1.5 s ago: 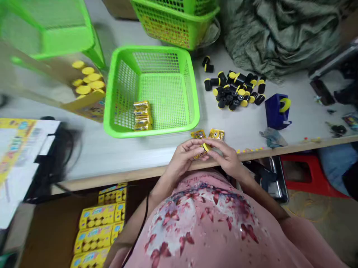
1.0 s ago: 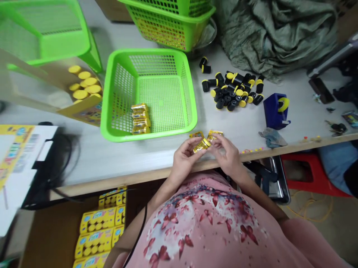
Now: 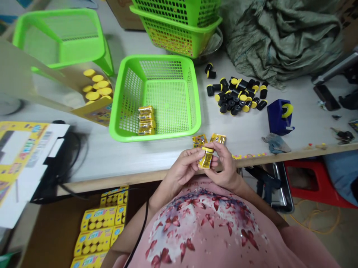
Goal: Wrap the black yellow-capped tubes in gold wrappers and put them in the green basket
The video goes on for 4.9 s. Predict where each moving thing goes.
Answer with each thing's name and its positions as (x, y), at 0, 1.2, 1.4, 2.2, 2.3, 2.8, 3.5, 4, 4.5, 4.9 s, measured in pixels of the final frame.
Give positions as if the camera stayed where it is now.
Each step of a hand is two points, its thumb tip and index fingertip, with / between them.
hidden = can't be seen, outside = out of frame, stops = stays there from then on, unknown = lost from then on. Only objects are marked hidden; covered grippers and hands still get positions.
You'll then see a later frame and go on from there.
yellow-capped tube in gold wrapper: (206, 158) (178, 148) (176, 149) (163, 149) (164, 151) (167, 148) (146, 103) stops
left hand: (206, 153)/(212, 153) (170, 156)/(178, 145) (167, 155)/(174, 147) (161, 150)/(168, 148) (161, 151)/(169, 149) (167, 151)/(172, 146) (168, 152)/(174, 147) (173, 153)/(176, 149) (167, 121)/(162, 131) (173, 123)/(171, 126)
right hand: (204, 166)/(214, 144) (181, 154)/(170, 144) (180, 154)/(167, 144) (168, 153)/(158, 145) (172, 148)/(161, 146) (174, 148)/(165, 141) (143, 105)/(144, 104) (237, 120)/(241, 130) (272, 144)/(274, 140) (260, 142)/(265, 141)

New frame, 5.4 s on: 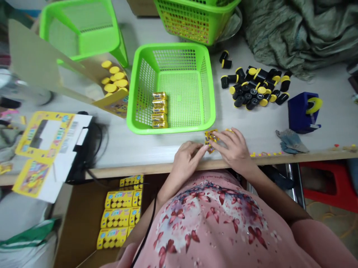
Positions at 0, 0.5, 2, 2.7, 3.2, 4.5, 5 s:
black yellow-capped tube: hidden hidden (222, 144) (216, 141) (212, 149) (218, 151) (215, 149)
gold wrapper sleeve: (210, 147) (215, 148) (212, 149) (206, 145) (210, 152) (217, 153) (214, 152)
left hand: (206, 148)/(206, 151) (215, 148)/(213, 154) (217, 153)/(216, 147) (216, 148)/(213, 141) (212, 148)/(217, 151) (220, 149)/(223, 147) (219, 149)/(216, 144)
right hand: (218, 146)/(208, 143) (218, 144)/(216, 146) (224, 150)/(217, 142) (216, 152)/(209, 129) (219, 150)/(212, 140) (218, 158)/(224, 136) (215, 156)/(218, 138)

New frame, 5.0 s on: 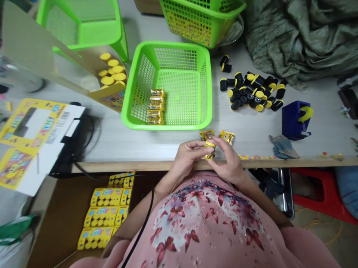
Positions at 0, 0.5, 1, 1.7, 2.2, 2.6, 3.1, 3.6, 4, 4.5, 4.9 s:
black yellow-capped tube: (209, 150) (209, 152) (209, 149) (206, 150) (207, 148) (205, 153) (205, 154) (202, 154) (205, 147) (210, 143) (207, 149)
gold wrapper sleeve: (209, 153) (209, 154) (208, 151) (205, 153) (206, 156) (205, 155) (204, 157) (202, 157) (205, 150) (208, 150) (207, 153)
left hand: (214, 150)/(211, 145) (211, 150)/(211, 151) (212, 147)/(214, 147) (210, 151)/(208, 152) (209, 151)/(208, 153) (206, 149)/(209, 151) (214, 152)/(208, 149) (209, 152)/(204, 153) (213, 152)/(210, 145) (213, 153)/(210, 149) (210, 153)/(209, 147)
right hand: (209, 157)/(213, 138) (210, 157)/(209, 143) (208, 155)/(209, 141) (207, 156)/(205, 141) (208, 156)/(209, 138) (207, 159)/(205, 145) (206, 159)/(202, 146) (202, 158)/(200, 146) (207, 154)/(206, 141) (212, 152)/(212, 135) (208, 155)/(206, 141)

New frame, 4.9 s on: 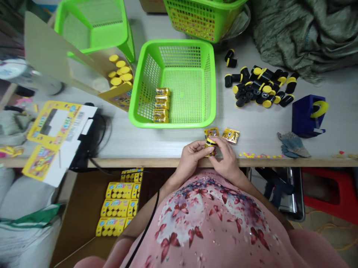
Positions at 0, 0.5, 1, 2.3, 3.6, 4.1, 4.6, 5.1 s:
black yellow-capped tube: (211, 146) (213, 151) (212, 142) (217, 151) (208, 143) (202, 145) (189, 147) (167, 83)
gold wrapper sleeve: (211, 150) (212, 155) (210, 144) (216, 153) (209, 145) (202, 145) (189, 147) (167, 83)
left hand: (214, 150)/(212, 145) (217, 157)/(217, 153) (217, 145)/(212, 139) (219, 147)/(220, 149) (211, 148)/(208, 137) (206, 148)/(208, 139) (185, 152)/(189, 143) (179, 149)/(184, 145)
right hand: (212, 152)/(209, 138) (218, 150)/(215, 143) (212, 152)/(215, 134) (216, 156)/(220, 139) (210, 149)/(212, 135) (208, 152)/(201, 136) (194, 151)/(181, 149) (165, 84)/(165, 82)

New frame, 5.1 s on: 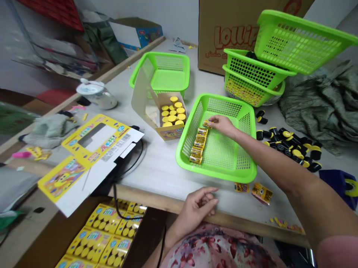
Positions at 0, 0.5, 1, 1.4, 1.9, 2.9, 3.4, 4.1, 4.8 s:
black yellow-capped tube: (262, 121) (262, 121) (262, 121) (262, 121) (262, 121) (262, 121) (263, 118) (265, 205) (256, 200)
gold wrapper sleeve: hidden hidden hidden (247, 185) (246, 184) (251, 200) (246, 199) (261, 217) (252, 214)
left hand: (219, 200)/(219, 192) (218, 199)/(221, 193) (218, 199)/(218, 191) (224, 198)/(222, 190) (239, 191)/(240, 177) (252, 200)/(243, 197) (243, 200)/(238, 204) (260, 218)/(256, 211) (258, 213)/(252, 201)
right hand: (207, 125)/(207, 123) (210, 150)/(204, 150) (214, 147)/(207, 144) (346, 215)/(341, 217) (296, 207)/(294, 197) (282, 158)/(282, 156) (262, 121)/(260, 116) (272, 211)/(265, 197) (260, 210)/(261, 195)

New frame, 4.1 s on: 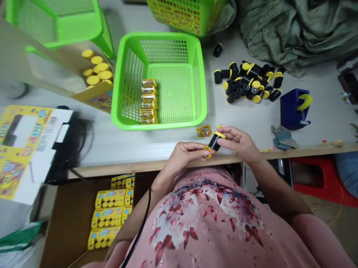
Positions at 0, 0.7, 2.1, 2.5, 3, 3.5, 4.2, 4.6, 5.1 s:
black yellow-capped tube: (216, 141) (210, 141) (206, 141) (208, 148) (207, 147) (204, 149) (154, 80) hidden hidden
gold wrapper sleeve: (209, 151) (201, 151) (205, 143) (208, 150) (207, 149) (204, 151) (150, 79) hidden hidden
left hand: (211, 153)/(211, 150) (208, 150)/(206, 143) (212, 147)/(205, 135) (209, 146)/(213, 146) (214, 147)/(209, 141) (212, 148)/(208, 144) (183, 153)/(185, 142) (182, 152)/(186, 144) (190, 145)/(189, 141)
right hand: (216, 143)/(215, 135) (208, 147)/(213, 135) (206, 151)/(212, 130) (208, 155)/(213, 135) (208, 153)/(209, 139) (205, 155)/(203, 140) (157, 87)/(155, 79) (152, 69)/(156, 67) (289, 141)/(289, 141)

